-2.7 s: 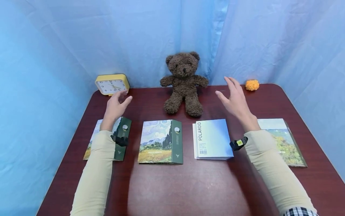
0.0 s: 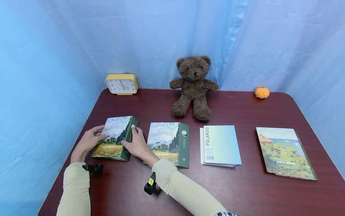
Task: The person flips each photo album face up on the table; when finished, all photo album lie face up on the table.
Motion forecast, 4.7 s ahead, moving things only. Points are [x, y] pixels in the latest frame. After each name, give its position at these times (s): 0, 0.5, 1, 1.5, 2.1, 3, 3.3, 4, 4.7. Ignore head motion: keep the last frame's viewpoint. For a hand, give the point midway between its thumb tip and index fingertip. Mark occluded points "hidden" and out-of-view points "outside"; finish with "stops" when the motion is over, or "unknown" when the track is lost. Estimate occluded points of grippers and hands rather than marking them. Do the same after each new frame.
green wheat-field painting photo album: [114, 137] [116, 137] [118, 136] [122, 132] [120, 131] [108, 132] [106, 133] [105, 135] [108, 137]
left hand: [110, 129] [112, 129] [119, 128] [123, 124] [119, 118] [105, 118] [101, 120] [98, 126] [100, 130]
right hand: [131, 132] [132, 130] [133, 127] [137, 121] [131, 118] [120, 126] [118, 129] [118, 135] [120, 137]

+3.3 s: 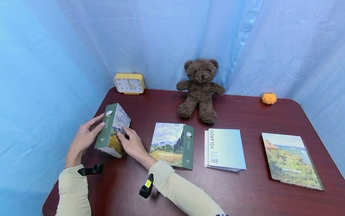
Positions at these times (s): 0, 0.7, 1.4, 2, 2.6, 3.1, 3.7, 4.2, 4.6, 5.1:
left hand: [109, 118] [105, 123] [107, 127] [103, 128] [101, 120] [118, 120] [141, 122] [155, 129] [159, 133] [164, 133]
right hand: [124, 128] [124, 133] [125, 135] [124, 137] [131, 128] [148, 120] [172, 119] [185, 128] [189, 133] [190, 133]

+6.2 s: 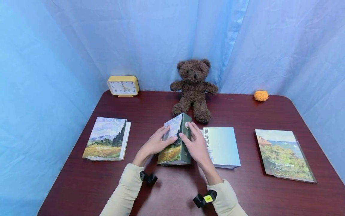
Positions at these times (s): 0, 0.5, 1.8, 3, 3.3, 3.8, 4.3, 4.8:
green wheat-field painting photo album: [175, 140] [177, 139] [164, 137] [153, 139] [151, 140] [150, 141] [150, 142] [151, 144]
left hand: [176, 131] [177, 130] [164, 122] [152, 124] [148, 125] [144, 128] [142, 131] [142, 132]
right hand: [187, 126] [187, 125] [173, 123] [162, 132] [160, 135] [158, 136] stops

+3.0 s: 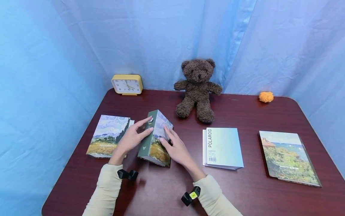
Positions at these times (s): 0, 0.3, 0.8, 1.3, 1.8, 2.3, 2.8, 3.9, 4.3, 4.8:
green wheat-field painting photo album: [156, 138] [154, 139] [153, 140] [153, 141] [154, 142] [152, 142] [148, 143] stops
left hand: [155, 123] [152, 124] [148, 127] [145, 130] [145, 131] [141, 131] [140, 128] [186, 134] [203, 141] [211, 144]
right hand: [165, 131] [163, 134] [161, 135] [160, 137] [161, 138] [161, 140] [163, 136] [214, 126] [232, 132] [237, 138]

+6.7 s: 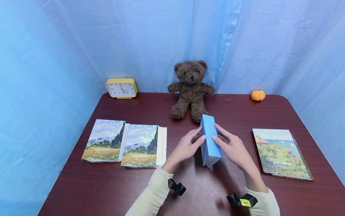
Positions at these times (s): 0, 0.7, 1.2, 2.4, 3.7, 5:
light blue Polaroid photo album: [211, 140] [196, 141] [189, 143] [189, 146] [191, 147] [191, 147]
left hand: [206, 131] [192, 129] [184, 133] [183, 137] [192, 133] [247, 154]
right hand: [215, 129] [203, 132] [195, 139] [195, 142] [218, 137] [291, 145]

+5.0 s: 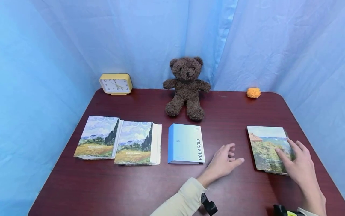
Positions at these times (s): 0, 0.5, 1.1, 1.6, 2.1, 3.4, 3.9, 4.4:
seaside cottage painting photo album: [274, 150] [274, 150] [273, 150] [272, 150] [273, 148] [267, 144] [264, 141] [258, 141]
left hand: [241, 151] [251, 153] [259, 154] [258, 153] [258, 156] [256, 146] [257, 139] [255, 131]
right hand: [284, 143] [291, 146] [291, 148] [292, 147] [294, 145] [287, 139] [279, 137] [271, 135]

